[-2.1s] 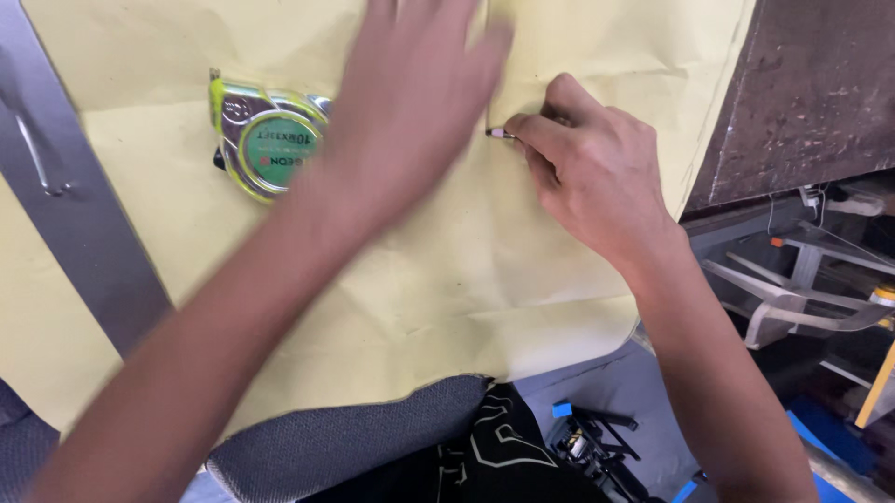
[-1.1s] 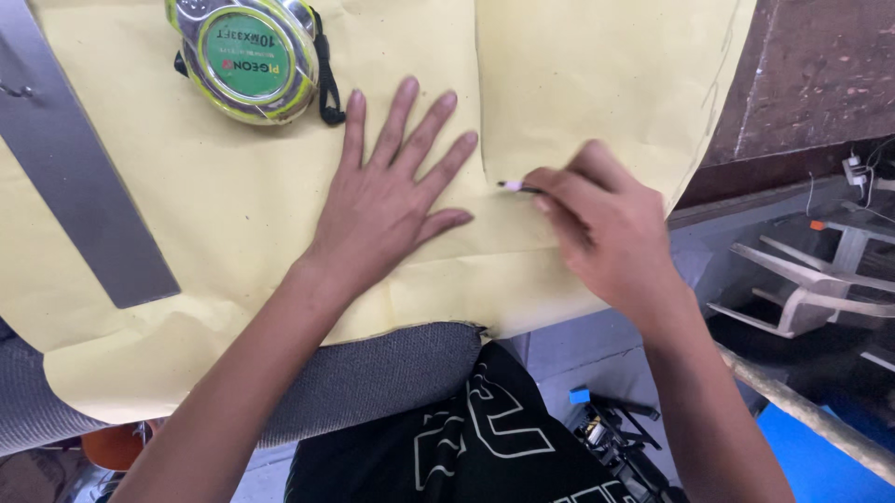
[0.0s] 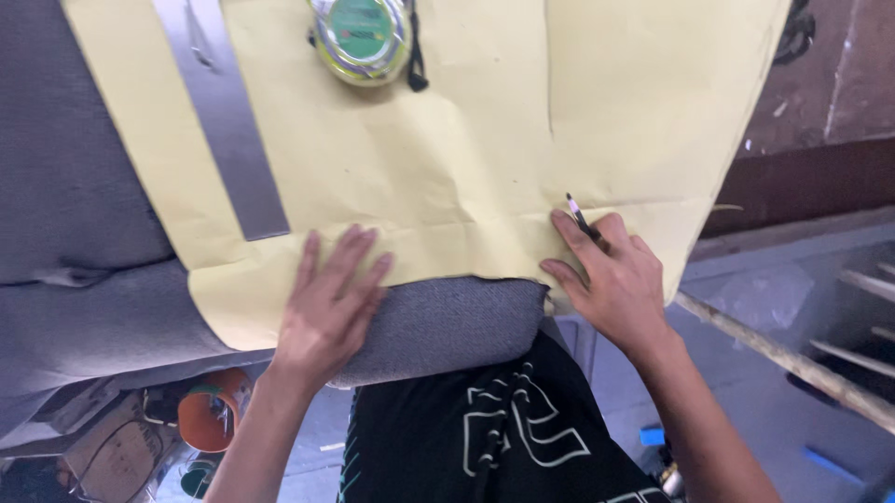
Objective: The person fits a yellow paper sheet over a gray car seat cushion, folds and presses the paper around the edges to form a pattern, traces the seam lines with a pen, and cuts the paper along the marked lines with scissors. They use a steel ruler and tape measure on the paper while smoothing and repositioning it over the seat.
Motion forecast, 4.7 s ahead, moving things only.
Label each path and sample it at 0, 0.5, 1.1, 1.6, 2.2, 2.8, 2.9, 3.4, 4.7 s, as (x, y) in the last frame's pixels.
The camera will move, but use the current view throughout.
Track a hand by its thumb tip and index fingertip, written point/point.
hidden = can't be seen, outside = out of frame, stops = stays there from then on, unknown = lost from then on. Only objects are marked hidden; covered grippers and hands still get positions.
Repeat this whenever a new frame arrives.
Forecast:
yellow paper pattern sheet: (468, 56) (465, 30) (465, 32) (469, 41) (464, 37) (455, 41) (456, 40) (455, 70) (448, 131)
black marking pencil with pale band: (585, 224) (586, 214) (588, 210) (588, 212) (586, 220) (616, 187) (596, 154) (564, 131) (610, 210)
left hand: (369, 285)/(375, 247) (197, 240)/(140, 235) (194, 236)/(152, 228) (190, 244)/(153, 235) (495, 212)/(514, 147) (533, 253)/(562, 192) (532, 253)/(562, 193) (534, 250)/(544, 178) (532, 249)/(540, 172)
right hand: (546, 265)/(558, 214) (548, 259)/(560, 209) (550, 259)/(563, 207) (549, 262)/(563, 209) (542, 268)/(560, 212) (589, 222)/(584, 183) (587, 192)/(570, 149) (577, 151)/(565, 129) (609, 245)/(577, 217)

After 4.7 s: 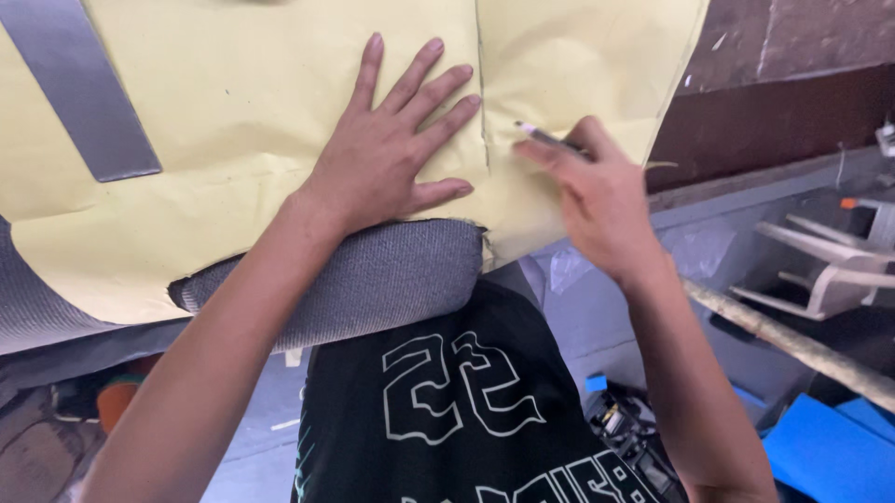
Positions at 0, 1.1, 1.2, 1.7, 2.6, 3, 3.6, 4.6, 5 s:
yellow paper pattern sheet: (364, 49) (449, 30) (444, 25) (412, 79) outside outside outside (404, 31) (403, 25)
black marking pencil with pale band: (550, 140) (480, 135) (480, 134) (467, 131) (522, 99) (523, 120) (525, 162) (525, 193) (524, 176)
left hand: (469, 190)/(474, 100) (520, 250)/(486, 240) (523, 248)/(487, 241) (510, 215)/(477, 200) (499, 210)/(470, 195) (500, 211)/(472, 197) (501, 210)/(473, 198) (498, 204)/(468, 192) (495, 203)/(467, 190)
right hand: (549, 180)/(514, 149) (501, 205)/(468, 150) (501, 205)/(465, 150) (496, 182)/(456, 138) (542, 105)/(500, 81) (538, 133)/(519, 108) (541, 171)/(520, 149) (542, 200)/(521, 185) (540, 183)/(518, 165)

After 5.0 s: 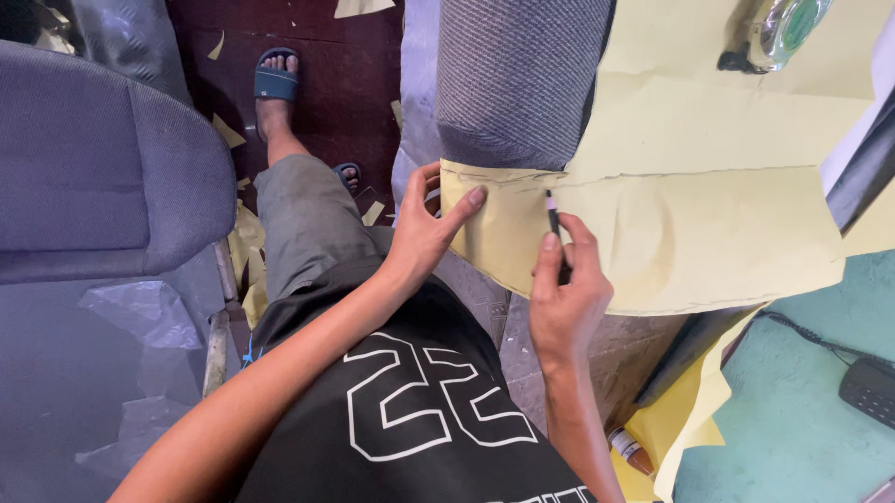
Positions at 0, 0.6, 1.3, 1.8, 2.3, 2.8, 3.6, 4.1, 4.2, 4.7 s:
yellow paper pattern sheet: (713, 126) (705, 126) (728, 85) (619, 190) (602, 188) (584, 189) (599, 190) stops
black marking pencil with pale band: (554, 222) (561, 193) (466, 155) (432, 152) (458, 154) (463, 148) (468, 147) (450, 148) (451, 149) (451, 159)
left hand: (480, 195)/(451, 165) (445, 181)/(458, 163) (453, 165)/(469, 142) (479, 167)/(504, 150) (517, 162)/(537, 144) (515, 164)/(524, 165) (529, 163)/(536, 165) (525, 164)/(532, 166) (525, 163)/(532, 165) (513, 163)/(520, 165)
right hand: (551, 238)/(563, 216) (572, 204)/(564, 187) (491, 152)/(460, 145) (440, 146)/(430, 141) (449, 142)/(458, 141) (456, 142)/(466, 140) (455, 137)/(466, 139) (436, 141)/(449, 134) (435, 142)/(447, 134) (443, 155)/(445, 145)

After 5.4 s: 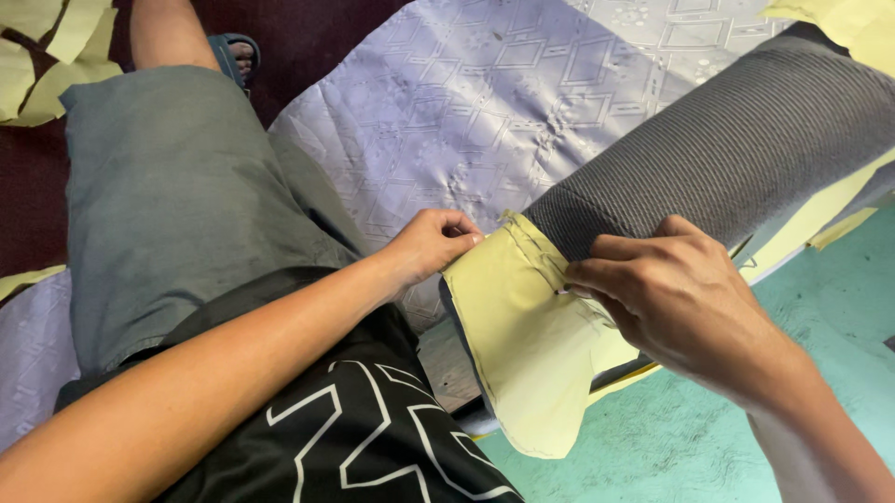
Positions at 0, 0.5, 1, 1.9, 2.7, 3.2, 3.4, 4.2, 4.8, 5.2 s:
yellow paper pattern sheet: (538, 328) (529, 329) (530, 328) (576, 335) (582, 355) (568, 344) (560, 342) (534, 332) (589, 309) (558, 277)
black marking pencil with pale band: (571, 289) (589, 314) (578, 294) (503, 213) (498, 225) (513, 207) (520, 218) (582, 313) (639, 388) (593, 418)
left hand: (480, 239)/(480, 245) (473, 236)/(473, 241) (473, 233)/(474, 237) (497, 247)/(496, 250) (495, 251)/(494, 255) (494, 252)/(493, 255) (492, 247)/(490, 251) (474, 235)/(475, 241) (450, 219)/(450, 224) (428, 207)/(433, 191)
right hand: (591, 306)/(561, 279) (619, 332)/(590, 298) (594, 307)/(582, 283) (519, 209)/(506, 204) (505, 210)/(499, 215) (515, 208)/(509, 199) (532, 221)/(519, 206) (615, 329)/(583, 296) (646, 394)/(640, 395) (568, 424)/(580, 405)

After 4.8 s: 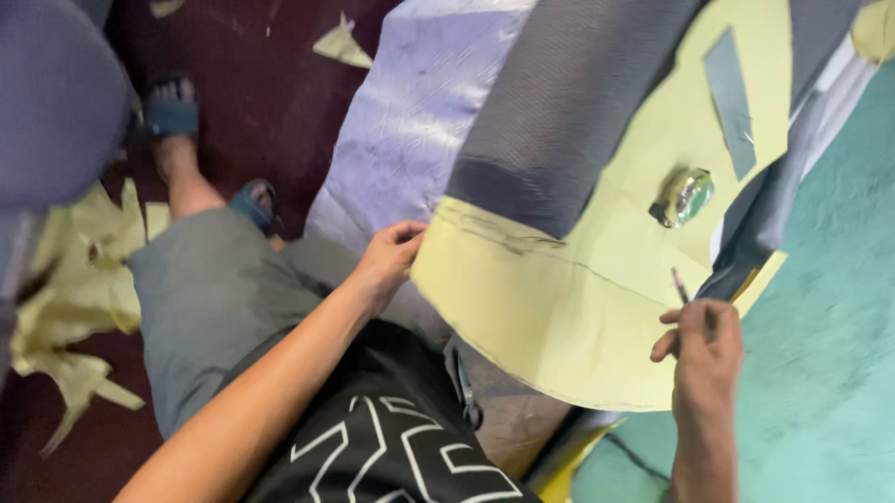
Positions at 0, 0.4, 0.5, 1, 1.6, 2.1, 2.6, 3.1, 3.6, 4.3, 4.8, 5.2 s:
yellow paper pattern sheet: (643, 251) (594, 236) (590, 231) (601, 230) (623, 232) (634, 239) (651, 248) (651, 248) (651, 248) (634, 247) (635, 242) (622, 199)
black marking pencil with pale band: (685, 296) (663, 350) (627, 331) (647, 350) (567, 478) outside outside (657, 320) (727, 168) (689, 41) (683, 101) outside
left hand: (430, 231)/(437, 235) (406, 231)/(408, 216) (405, 225)/(404, 209) (354, 217)/(359, 197) (327, 242)/(307, 194) (325, 239)/(313, 182) (312, 246)/(286, 161) outside unknown
right hand: (693, 299)/(692, 303) (638, 366)/(642, 342) (598, 348)/(611, 326) (610, 355)/(625, 336) outside/(560, 467) unknown

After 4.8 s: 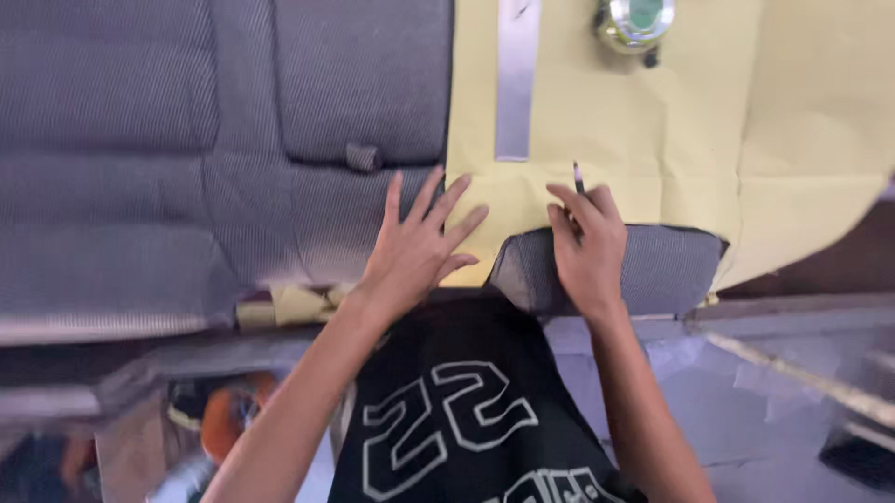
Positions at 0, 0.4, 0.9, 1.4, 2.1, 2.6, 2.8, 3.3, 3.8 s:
yellow paper pattern sheet: (692, 77) (652, 143) (617, 154) (579, 131) (556, 114) (601, 153) (607, 161) (623, 156) (631, 152)
black marking pencil with pale band: (579, 184) (542, 321) (614, 314) (598, 265) (585, 263) (611, 254) (564, 204) (538, 226) (519, 180)
left hand: (473, 256)/(485, 201) (430, 236)/(485, 208) (457, 267)/(495, 238) (469, 162)/(474, 138) (462, 125)/(468, 112) (460, 258)/(481, 231) (468, 238)/(487, 200) (458, 275)/(490, 216) (458, 277)/(491, 220)
right hand: (556, 207)/(555, 188) (509, 320)/(515, 309) (581, 304)/(590, 296) (566, 270)/(578, 255) (556, 269)/(571, 257) (575, 263)/(590, 244) (552, 228)/(551, 195) (533, 229)/(533, 212) (515, 183)/(516, 170)

